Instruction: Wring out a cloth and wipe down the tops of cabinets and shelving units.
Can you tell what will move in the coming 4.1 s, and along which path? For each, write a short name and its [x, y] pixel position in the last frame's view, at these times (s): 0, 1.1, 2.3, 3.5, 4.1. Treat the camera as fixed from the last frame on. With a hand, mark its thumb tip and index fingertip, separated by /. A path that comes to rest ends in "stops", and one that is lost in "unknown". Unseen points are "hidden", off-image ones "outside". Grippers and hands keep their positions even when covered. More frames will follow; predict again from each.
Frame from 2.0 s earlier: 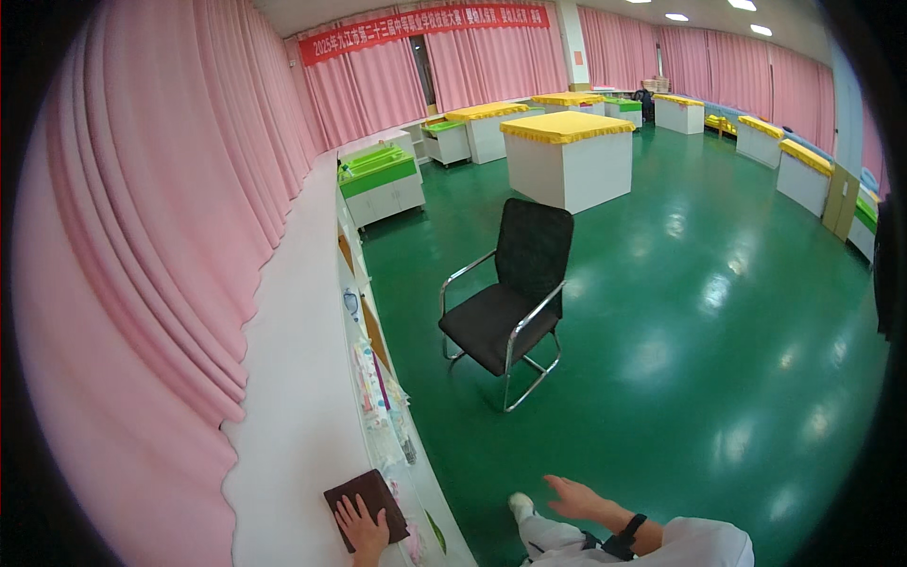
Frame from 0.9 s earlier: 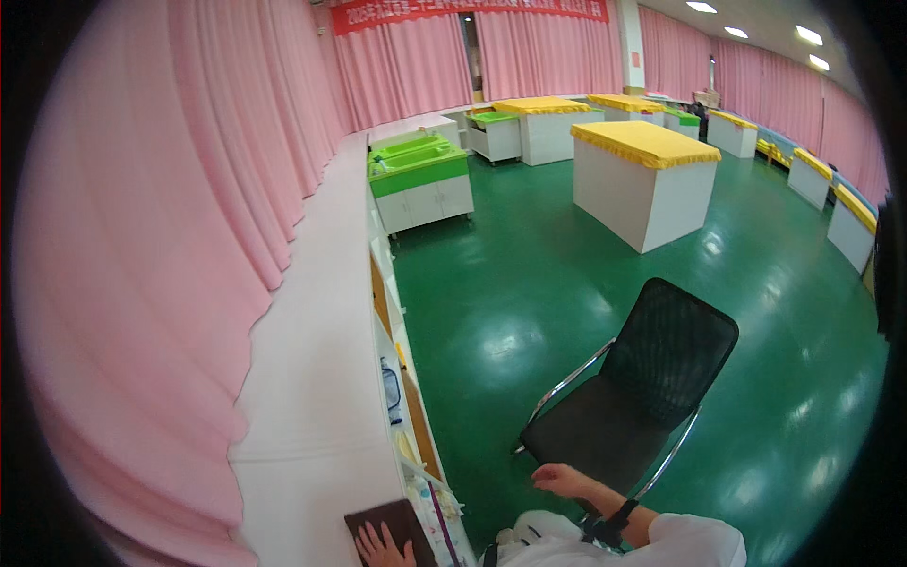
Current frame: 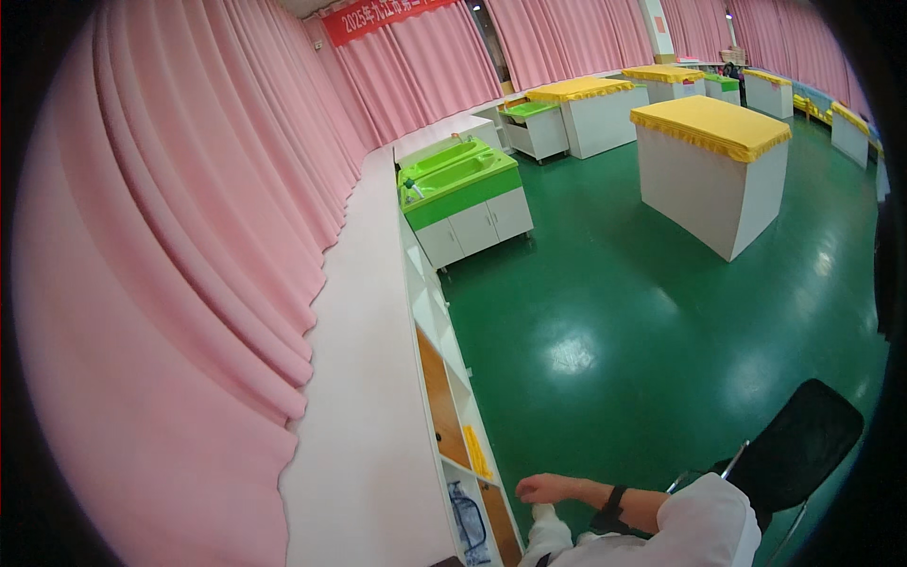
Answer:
brown folded cloth: [448, 563] [393, 345] hidden hidden [388, 258]
thin pale cord with plug-like end: hidden [432, 250] [429, 288] [403, 281] [412, 262]
left hand: outside [399, 346]/[384, 337] unknown
right hand: [523, 499]/[518, 495] [508, 303]/[508, 304] [440, 296]/[442, 305] [400, 293]/[400, 294] [433, 257]/[433, 261]

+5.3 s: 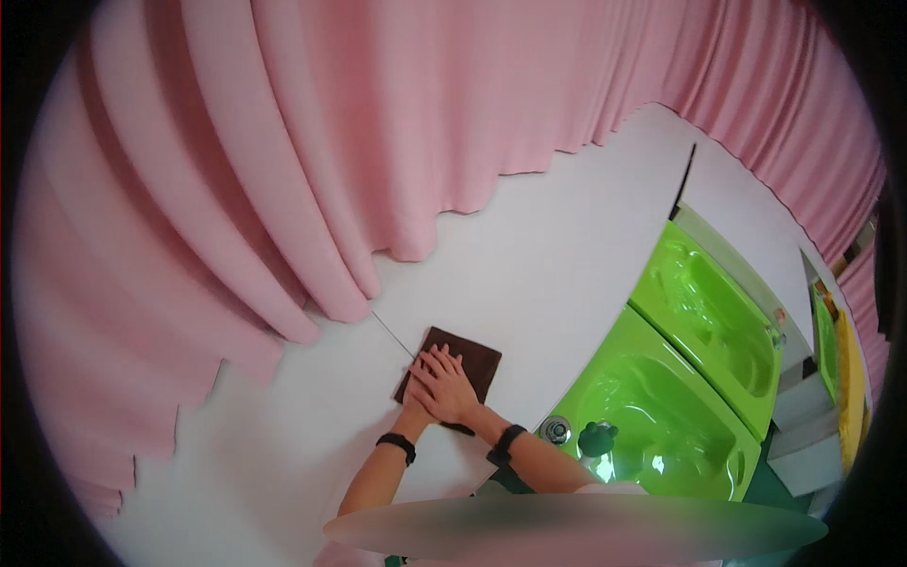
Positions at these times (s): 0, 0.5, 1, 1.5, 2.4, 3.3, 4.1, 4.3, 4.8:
brown folded cloth: [451, 378] [434, 394] [411, 424] [254, 547] outside hidden hidden hidden hidden
right hand: [416, 391]/[413, 368] [414, 398]/[408, 373] [387, 435]/[383, 406] [255, 564]/[234, 546] outside unknown

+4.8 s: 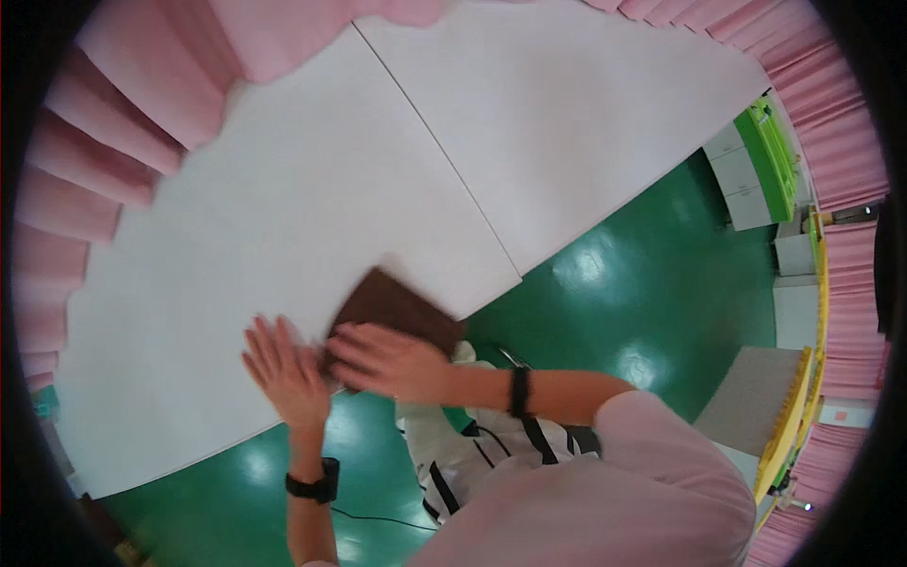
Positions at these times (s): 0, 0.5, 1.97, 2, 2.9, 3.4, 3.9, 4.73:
brown folded cloth: [393, 329] [501, 249] [533, 237] [557, 221] [569, 211] [505, 256] [606, 187] [499, 297]
left hand: [299, 353]/[273, 320] [304, 400]/[277, 390] [237, 393]/[224, 376] [235, 390]/[222, 372] [226, 380]/[211, 365] [233, 383]/[218, 370] [236, 382]/[222, 371] [220, 376]/[202, 363]
right hand: [371, 382]/[347, 364] [473, 258]/[462, 258] [494, 260]/[499, 238] [514, 246]/[526, 221] [530, 221]/[550, 196] [488, 272]/[473, 263] [559, 192]/[588, 167] [503, 299]/[523, 266]

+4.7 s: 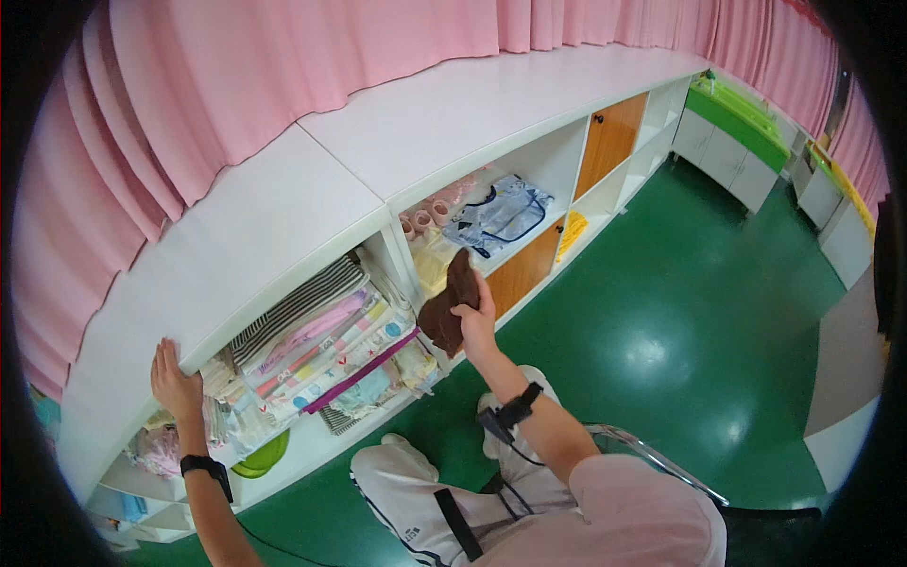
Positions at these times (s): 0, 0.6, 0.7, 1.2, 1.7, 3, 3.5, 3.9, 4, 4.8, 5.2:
brown folded cloth: [449, 305] [405, 276] [412, 278] [410, 279] [406, 244] [400, 258] [403, 264] [408, 272] [405, 268] [404, 244] [421, 291]
right hand: [451, 303]/[468, 267] [375, 288]/[402, 265] [379, 289]/[405, 263] [373, 288]/[403, 255] [378, 262]/[389, 236] [373, 232]/[392, 233] [378, 241]/[395, 241] [383, 252]/[400, 251] [379, 247]/[396, 246] [369, 243]/[386, 226] [396, 291]/[412, 280]

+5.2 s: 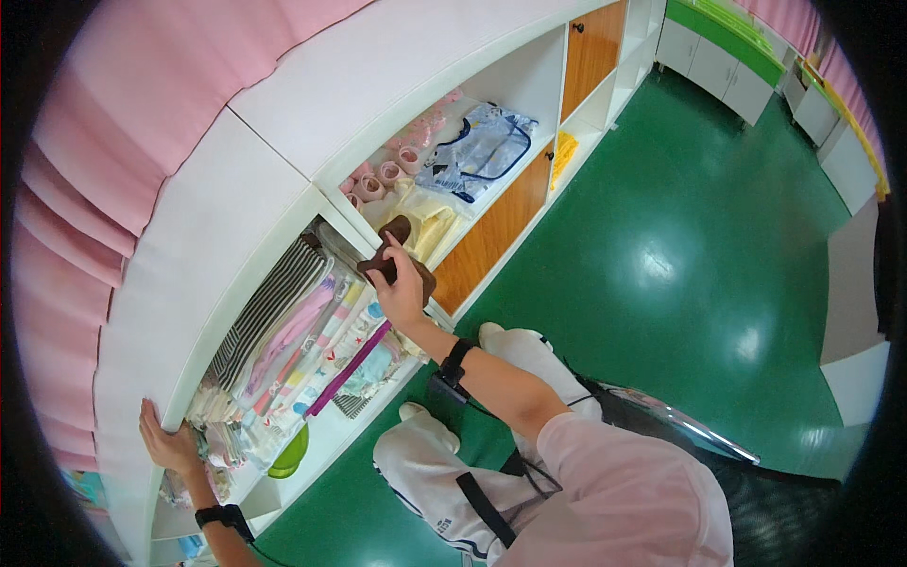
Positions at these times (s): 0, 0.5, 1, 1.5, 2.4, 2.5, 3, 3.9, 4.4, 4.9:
brown folded cloth: [397, 264] [363, 234] [363, 241] [395, 266] [438, 332] [447, 333] [437, 297] [418, 286] [409, 299] [429, 312]
left hand: [166, 417]/[143, 399] [169, 418]/[145, 399] [168, 419]/[144, 400] [160, 418]/[139, 399] [138, 425]/[121, 412] stops
right hand: [368, 270]/[384, 253] [339, 239]/[355, 215] [338, 249]/[345, 212] [377, 276]/[385, 249] [439, 313]/[447, 298] [443, 312]/[450, 299] [421, 287]/[422, 270] [404, 296]/[411, 264] [395, 296]/[402, 278] [420, 316]/[428, 304]

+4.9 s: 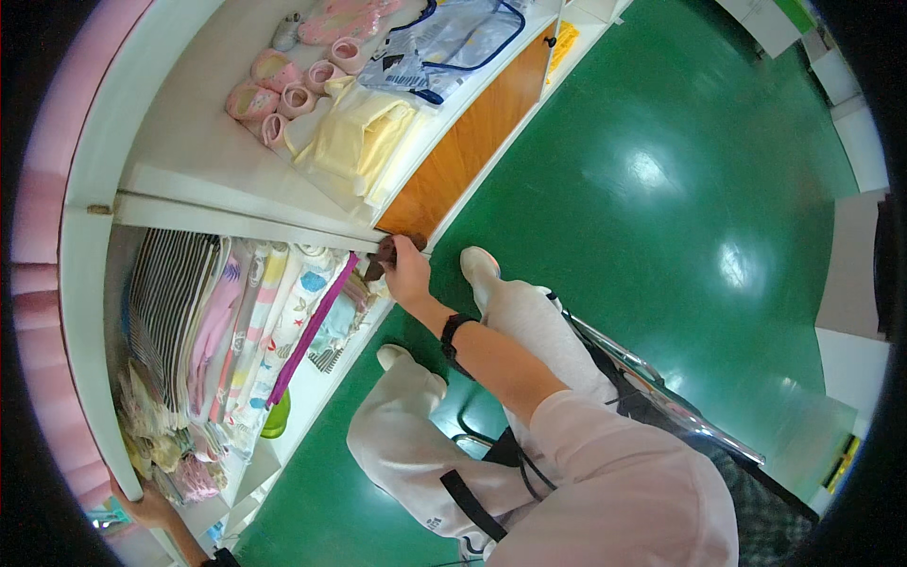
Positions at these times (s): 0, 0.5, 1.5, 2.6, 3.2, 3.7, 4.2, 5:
brown folded cloth: [394, 255] [405, 276] [359, 251] [134, 213] [130, 428] [108, 297] [150, 490] [168, 85]
left hand: [125, 473]/[109, 469] [117, 485]/[101, 492] [134, 466]/[111, 464] [142, 453]/[121, 452] [137, 450]/[117, 451] [168, 504]/[145, 503] [168, 503]/[145, 502] [186, 517]/[161, 510]
right hand: [383, 261]/[391, 245] [411, 264]/[415, 257] [341, 267]/[340, 225] [101, 211]/[74, 170] [152, 468]/[121, 467] [155, 317]/[85, 324] [166, 503]/[143, 509] [214, 115]/[117, 116]

